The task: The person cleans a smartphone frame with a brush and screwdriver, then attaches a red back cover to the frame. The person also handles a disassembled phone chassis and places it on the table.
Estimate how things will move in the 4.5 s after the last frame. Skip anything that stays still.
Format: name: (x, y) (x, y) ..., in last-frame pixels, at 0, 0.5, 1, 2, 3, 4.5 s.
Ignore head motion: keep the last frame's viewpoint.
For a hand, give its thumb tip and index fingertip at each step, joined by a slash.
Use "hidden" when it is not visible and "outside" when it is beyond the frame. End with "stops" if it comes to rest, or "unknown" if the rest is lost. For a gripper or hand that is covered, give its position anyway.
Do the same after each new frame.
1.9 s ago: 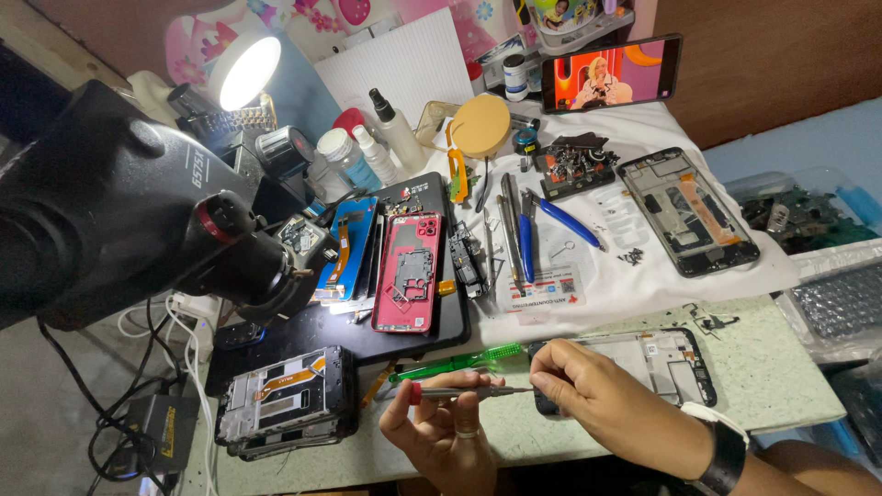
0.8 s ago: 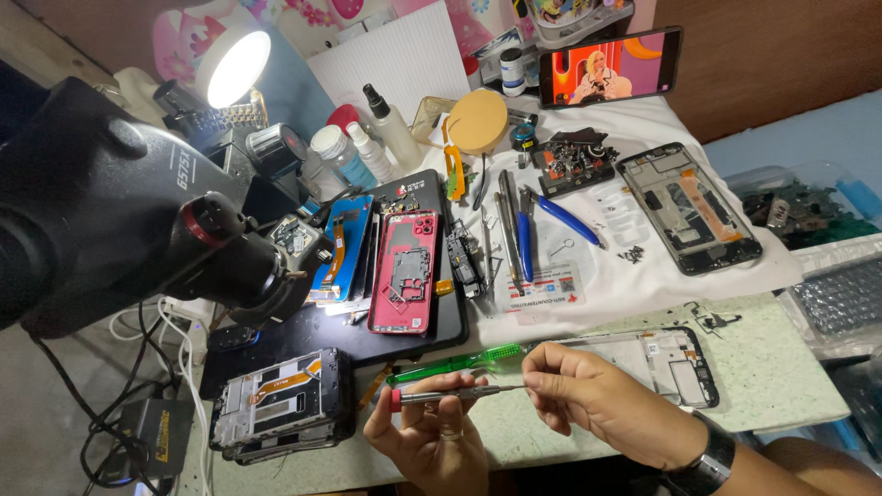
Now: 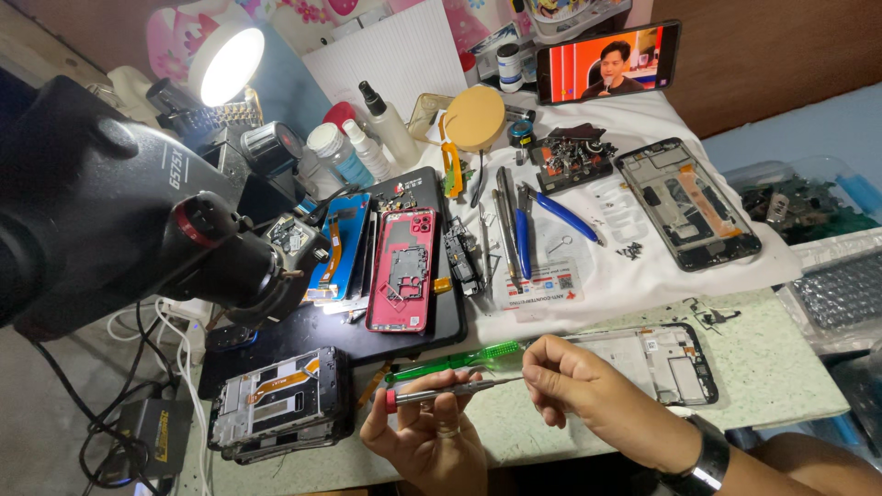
silver screwdriver with red cap: (448, 391) (453, 392) (451, 395) (454, 392) (460, 377) (550, 406)
left hand: (444, 400)/(382, 391) (450, 398)/(388, 396) (451, 401)/(384, 402) (455, 399)/(389, 397) (467, 383)/(400, 375) (540, 401)/(533, 384)
right hand: (530, 370)/(530, 383) (531, 369)/(532, 381) (532, 363)/(525, 376) (535, 380)/(534, 383) (550, 369)/(537, 369) (570, 418)/(546, 400)

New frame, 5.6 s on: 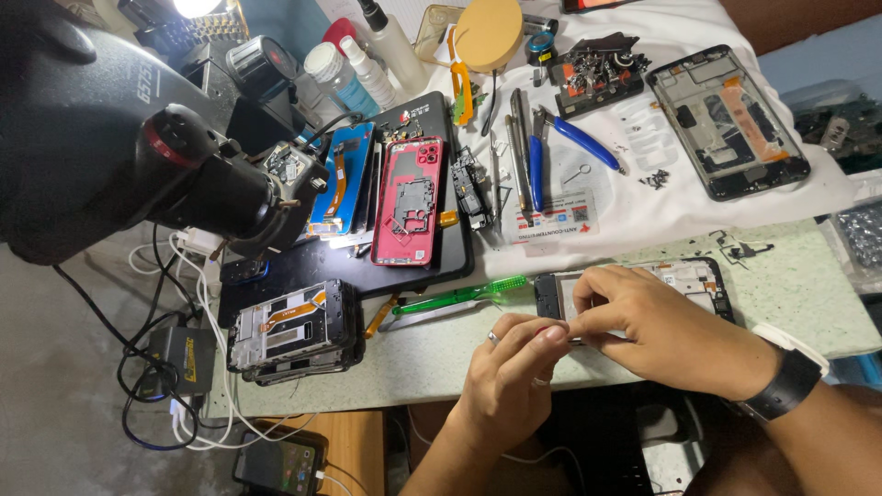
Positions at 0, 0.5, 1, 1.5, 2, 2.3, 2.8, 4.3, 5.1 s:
silver screwdriver with red cap: (568, 339) (569, 338) (583, 340) (585, 340) (598, 343) (589, 338) (588, 341) (585, 336) (586, 345)
left hand: (562, 344)/(554, 327) (571, 336)/(542, 319) (567, 349)/(566, 327) (579, 356)/(565, 333) (574, 348)/(586, 328) (573, 335)/(576, 320) (586, 351)/(568, 331) (575, 351)/(569, 324) (564, 354)/(573, 328)
right hand: (595, 348)/(563, 333) (597, 336)/(589, 319) (569, 356)/(574, 337) stops

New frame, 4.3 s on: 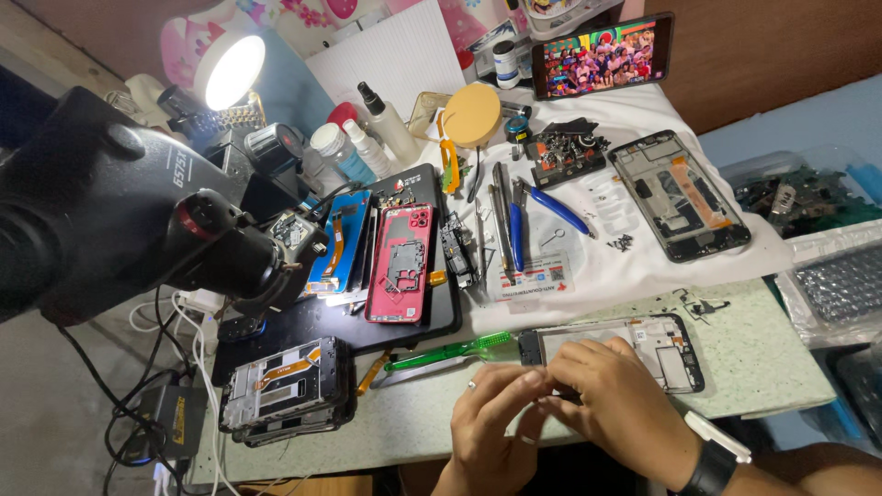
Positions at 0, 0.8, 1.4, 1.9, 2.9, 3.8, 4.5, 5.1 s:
silver screwdriver with red cap: (549, 386) (549, 395) (549, 398) (451, 410) (427, 221) stops
black and silver phone frame: (612, 358) (612, 358) (612, 358) (612, 358) (616, 359) (573, 258) (572, 268) (574, 275)
left hand: (542, 400)/(533, 375) (534, 403)/(537, 378) (538, 403)/(535, 379) (485, 389)/(435, 398) (548, 325)/(558, 313) (522, 299)/(516, 287) (528, 308)/(521, 301) (528, 317)/(520, 308)
right hand: (547, 405)/(544, 383) (547, 406)/(548, 386) (549, 406)/(545, 384) (535, 408)/(542, 390) (603, 333)/(597, 314) (620, 266)/(608, 261) (622, 268)/(610, 263) (625, 267)/(613, 270)

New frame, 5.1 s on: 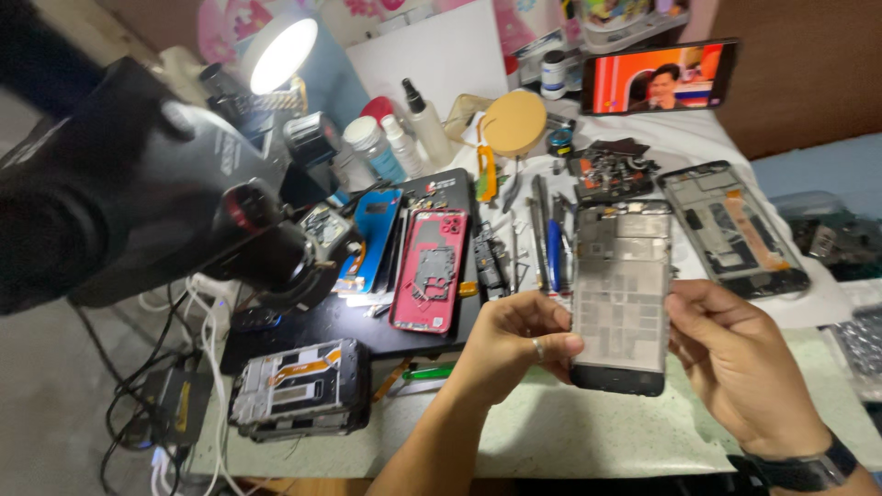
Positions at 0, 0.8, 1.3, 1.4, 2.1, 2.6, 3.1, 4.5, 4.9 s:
black and silver phone frame: (620, 298) (592, 282) (556, 294) (556, 295) (568, 292) (569, 319) (566, 325) (570, 337) (575, 340)
small black motherboard cover plate: (433, 273) (438, 266) (442, 265) (431, 255) (458, 220) (536, 267) (557, 273) (570, 285) (576, 291)
left hand: (576, 339)/(566, 328) (430, 311)/(434, 282) (433, 299)/(429, 298) (420, 279)/(416, 281) (432, 246)/(431, 236) (495, 274)/(499, 263) (517, 285)/(519, 258) (549, 318)/(540, 270) (555, 323)/(548, 276)
right hand: (680, 297)/(665, 298) (632, 294)/(623, 275) (591, 298)/(579, 283) (589, 296)/(578, 281) (595, 309)/(594, 283) (597, 329)/(592, 280) (589, 310)/(580, 275) (618, 288)/(601, 278) (628, 288)/(608, 278)

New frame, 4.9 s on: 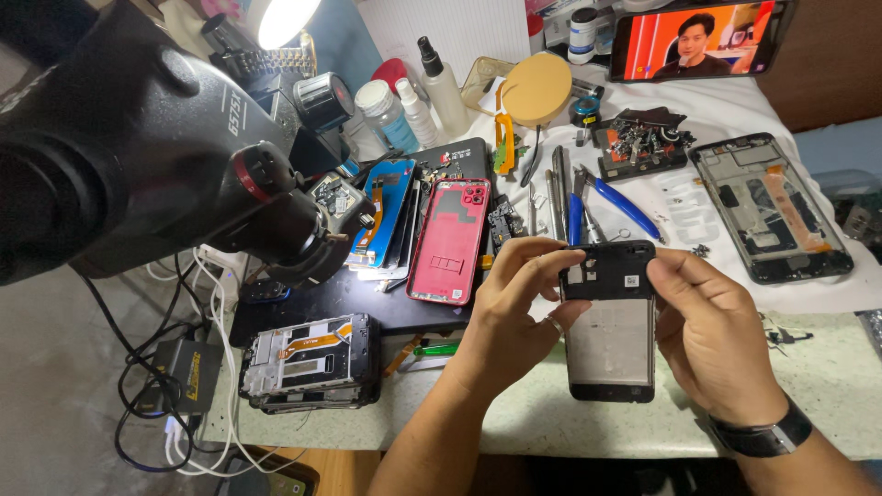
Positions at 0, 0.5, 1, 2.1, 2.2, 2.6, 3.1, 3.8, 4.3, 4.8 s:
black and silver phone frame: (608, 322) (613, 345) (615, 356) (627, 347) (626, 345) (623, 341) (624, 350) (689, 341) (680, 348) (617, 341)
small black motherboard cover plate: (606, 270) (609, 288) (605, 299) (625, 297) (624, 293) (619, 287) (617, 282) hidden hidden (605, 276)
left hand: (586, 304)/(582, 253) (570, 289)/(569, 283) (564, 287)/(563, 291) (595, 328)/(589, 280) (595, 323)/(590, 275) (583, 309)/(576, 276) (584, 324)/(583, 283) (658, 376)/(656, 349) (650, 373)/(644, 311) (586, 305)/(550, 239)
right hand: (664, 268)/(640, 257) (655, 276)/(635, 274) (645, 279)/(628, 281) (649, 288)/(646, 283) (648, 286)/(644, 279) (648, 286)/(640, 271) (648, 285)/(632, 255) (645, 309)/(612, 282) (646, 299)/(620, 273) (625, 294)/(617, 258)

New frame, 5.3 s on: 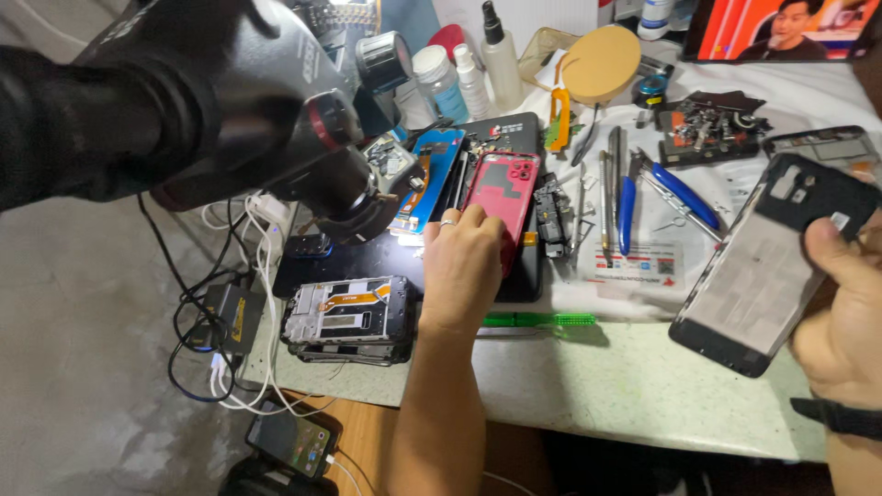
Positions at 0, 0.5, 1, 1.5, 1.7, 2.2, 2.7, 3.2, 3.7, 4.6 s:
black and silver phone frame: (772, 265) (708, 296) (688, 314) (678, 310) (678, 303) (705, 301) (719, 293) (725, 289) (758, 279) hidden
small black motherboard cover plate: (816, 197) (726, 227) (696, 243) (688, 240) (719, 237) (764, 238) (781, 231) (795, 225) hidden hidden
red phone back cover: (499, 207) (498, 210) (501, 207) (588, 189) (639, 224) (686, 237) (707, 227) (714, 224) (737, 235) (674, 305)
left hand: (494, 239)/(498, 241) (491, 231)/(500, 215) (504, 239)/(498, 247) (531, 229)/(532, 226) (573, 246)/(573, 242) (668, 313)/(628, 225) (685, 330)/(629, 211) (683, 325)/(628, 210) (698, 339)/(652, 224) (650, 276)/(640, 245)
right hand: (817, 231)/(836, 205) (741, 252)/(738, 223) (723, 261)/(706, 246) (711, 263)/(700, 241) (716, 259)/(702, 234) (744, 243)/(731, 216) (759, 244)/(755, 208) (772, 239)/(768, 203) (861, 219)/(799, 192) (732, 265)/(702, 236)

